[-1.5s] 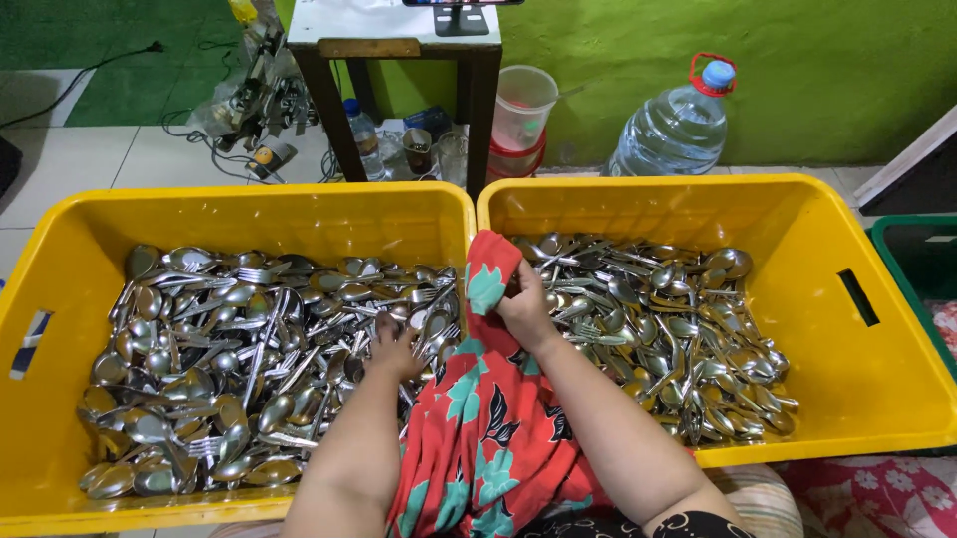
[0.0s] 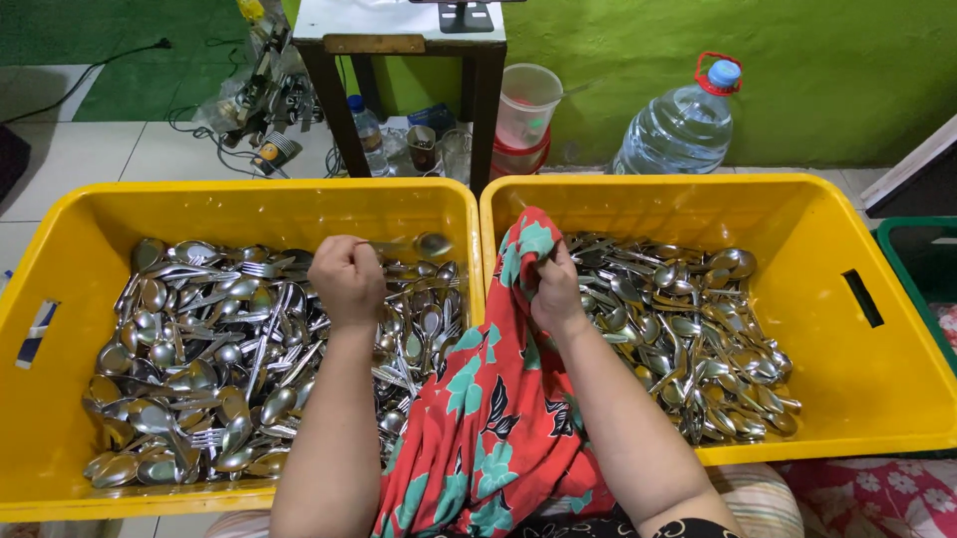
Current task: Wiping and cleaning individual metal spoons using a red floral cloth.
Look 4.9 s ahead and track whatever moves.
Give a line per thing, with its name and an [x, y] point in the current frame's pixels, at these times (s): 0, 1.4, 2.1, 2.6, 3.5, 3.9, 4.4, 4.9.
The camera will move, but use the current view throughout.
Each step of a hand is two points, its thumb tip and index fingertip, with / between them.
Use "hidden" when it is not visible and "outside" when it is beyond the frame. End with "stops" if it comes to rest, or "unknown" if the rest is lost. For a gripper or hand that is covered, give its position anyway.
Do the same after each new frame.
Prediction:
red floral cloth: [493, 400] [509, 386] [502, 393] stops
metal spoon: [395, 247] [494, 270] [494, 280] [498, 275] hidden hidden hidden [504, 277]
left hand: [362, 251]/[374, 254] [481, 292]/[496, 306] [487, 291]/[498, 311] [491, 293]/[502, 313] [497, 300]/[504, 322] [497, 297]/[508, 315] stops
right hand: [523, 248]/[536, 255] [559, 223]/[549, 225] [509, 250]/[513, 245] [518, 247]/[525, 223] [501, 259]/[509, 246] [522, 232]/[516, 253] [500, 257]/[508, 238] [506, 257]/[511, 240]

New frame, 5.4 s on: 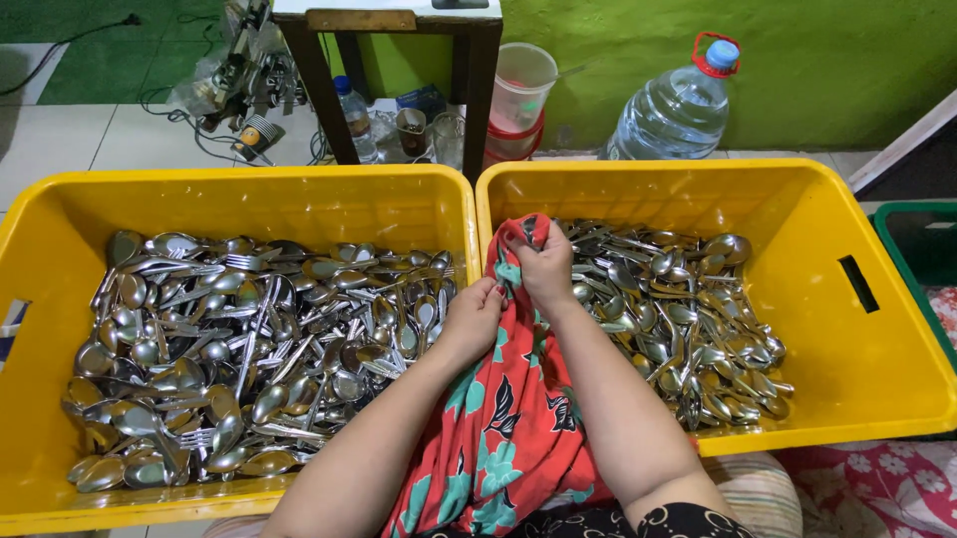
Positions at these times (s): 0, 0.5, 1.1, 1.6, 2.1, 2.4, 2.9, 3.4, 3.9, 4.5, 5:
right hand: [502, 237]/[515, 227] [543, 219]/[531, 243] [494, 257]/[501, 240] [550, 213]/[541, 236] [491, 255]/[498, 245] [513, 238]/[518, 227] [532, 236]/[528, 238] [535, 240]/[532, 249] [539, 244]/[534, 242] [524, 263]/[524, 234] [533, 215]/[538, 235]

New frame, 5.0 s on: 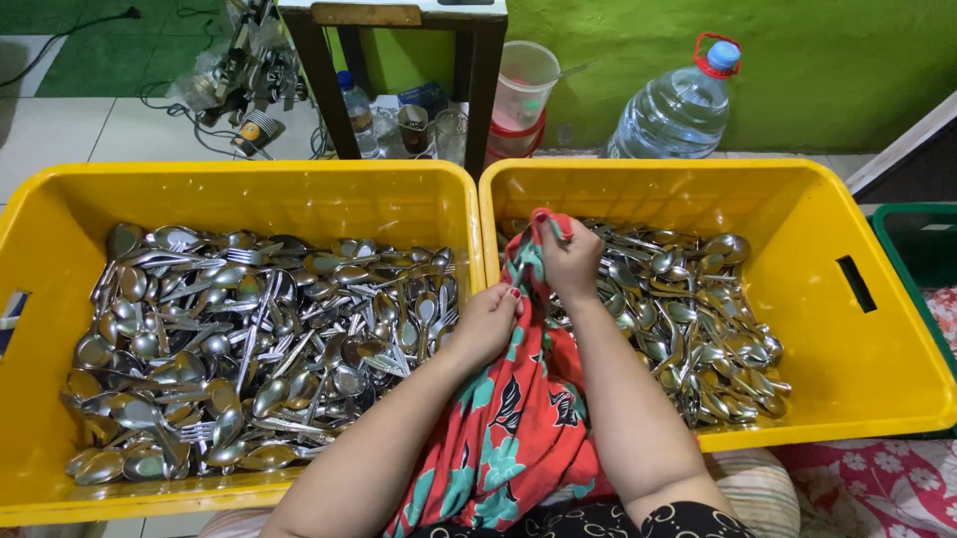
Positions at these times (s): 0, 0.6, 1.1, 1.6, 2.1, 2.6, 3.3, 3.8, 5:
metal spoon: [514, 275] hidden hidden [513, 246] [514, 247] [506, 249] [550, 235] [544, 229] hidden
left hand: [512, 293]/[521, 313] [512, 291]/[516, 318] [519, 296]/[516, 322] [499, 285]/[504, 309] [501, 286]/[510, 303] [486, 283]/[491, 306] [500, 276]/[499, 274] [494, 276]/[488, 276] [433, 292]/[416, 280]
right hand: [536, 214]/[540, 233] [536, 238]/[547, 215] [577, 204]/[568, 235] [521, 230]/[528, 248] [522, 237]/[532, 243] [489, 258]/[500, 261] [536, 221]/[558, 233] [505, 250]/[515, 240] [530, 241]/[537, 254]

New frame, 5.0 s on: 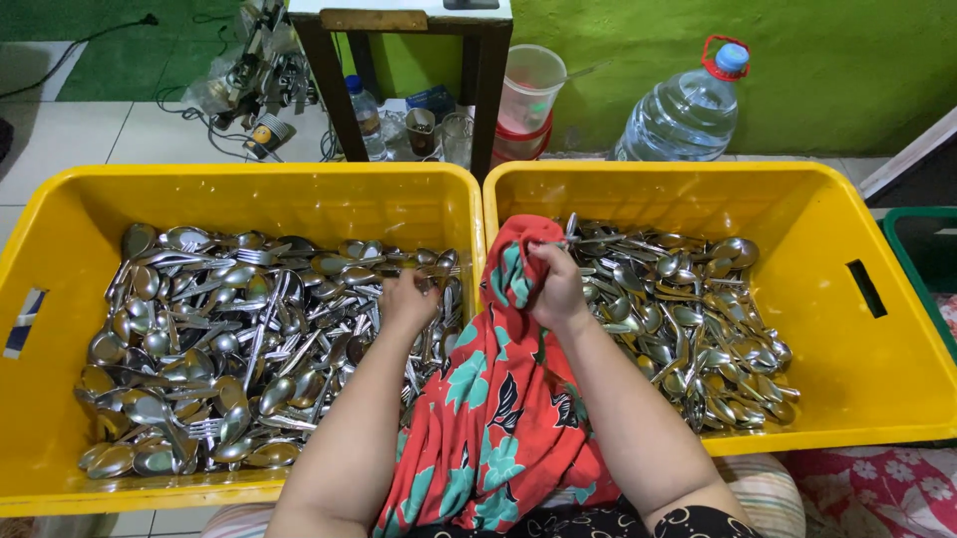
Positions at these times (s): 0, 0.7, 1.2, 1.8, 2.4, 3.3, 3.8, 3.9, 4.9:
left hand: [437, 293]/[421, 280] [441, 269]/[433, 270] [493, 281]/[497, 280] [532, 309]/[537, 273] [476, 262]/[474, 266] [495, 276]/[499, 268] [532, 312]/[532, 294] [535, 309]/[512, 263] [525, 304]/[511, 267]
right hand: [532, 242]/[538, 255] [521, 239]/[523, 230] [501, 260]/[508, 232] [530, 242]/[523, 221] [483, 283]/[510, 219] [527, 228]/[500, 229] [553, 237]/[512, 216] [523, 258]/[511, 245] [549, 227]/[522, 235]

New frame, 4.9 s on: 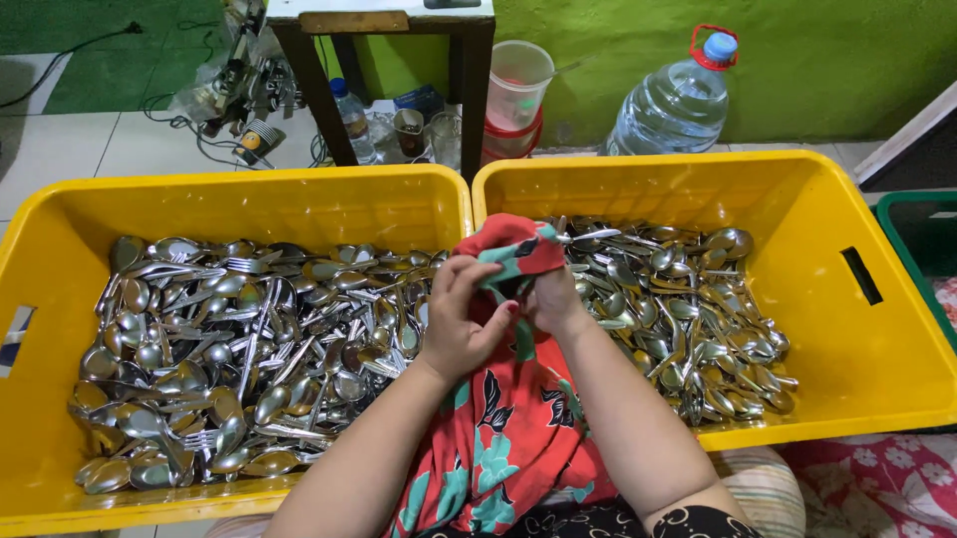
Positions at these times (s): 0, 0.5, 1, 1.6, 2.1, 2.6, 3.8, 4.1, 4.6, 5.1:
metal spoon: hidden hidden hidden hidden [374, 306] [434, 260] hidden hidden hidden hidden
left hand: [515, 303]/[500, 266] [526, 313]/[515, 275] [532, 323]/[520, 308] [413, 341]/[394, 315] [380, 321]/[380, 325] [422, 233]/[420, 251] [508, 293]/[511, 304] [510, 292]/[513, 308] [511, 292]/[514, 310] [505, 285]/[512, 302]
right hand: [536, 224]/[508, 233] [518, 241]/[493, 240] [530, 240]/[505, 232] [473, 278]/[477, 245] [482, 276]/[483, 239] [472, 276]/[477, 233] [521, 231]/[523, 233] [502, 248]/[515, 228] [541, 229]/[539, 226] [527, 227]/[535, 213]

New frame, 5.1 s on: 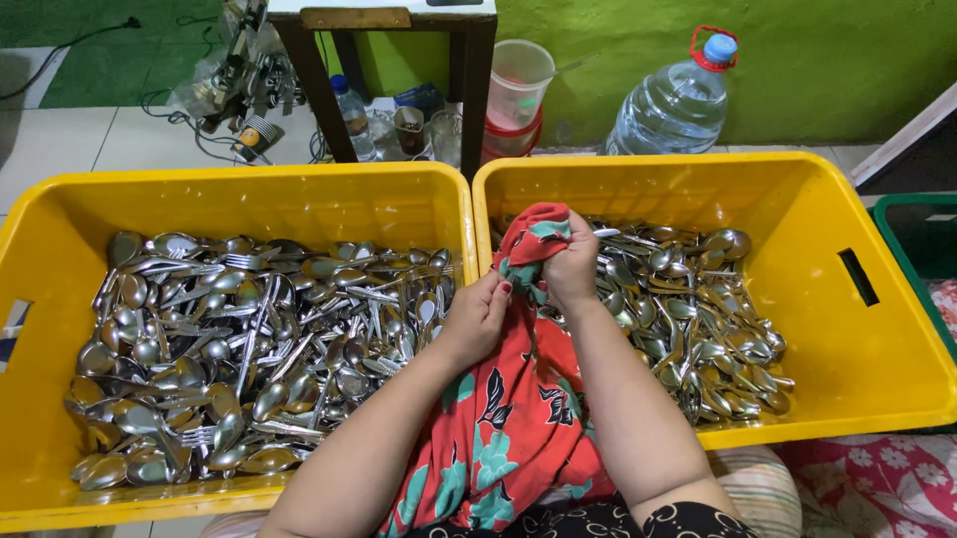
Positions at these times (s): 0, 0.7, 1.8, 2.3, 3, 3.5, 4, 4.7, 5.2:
metal spoon: hidden [495, 253] [516, 242] [544, 233] hidden hidden hidden hidden hidden
left hand: [504, 285]/[511, 302] [491, 274]/[500, 293] [478, 262]/[476, 271] [491, 269]/[475, 272] [504, 282]/[492, 254] [489, 291]/[495, 293] [541, 323]/[547, 297] [543, 343]/[567, 313] [530, 321]/[526, 309]
right hand: [526, 227]/[535, 213] [497, 238]/[502, 245] [510, 227]/[512, 250] [499, 242]/[504, 244] [502, 255]/[518, 236] [492, 272]/[491, 241] [523, 247]/[488, 240] [541, 241]/[521, 219] [561, 248]/[547, 236]

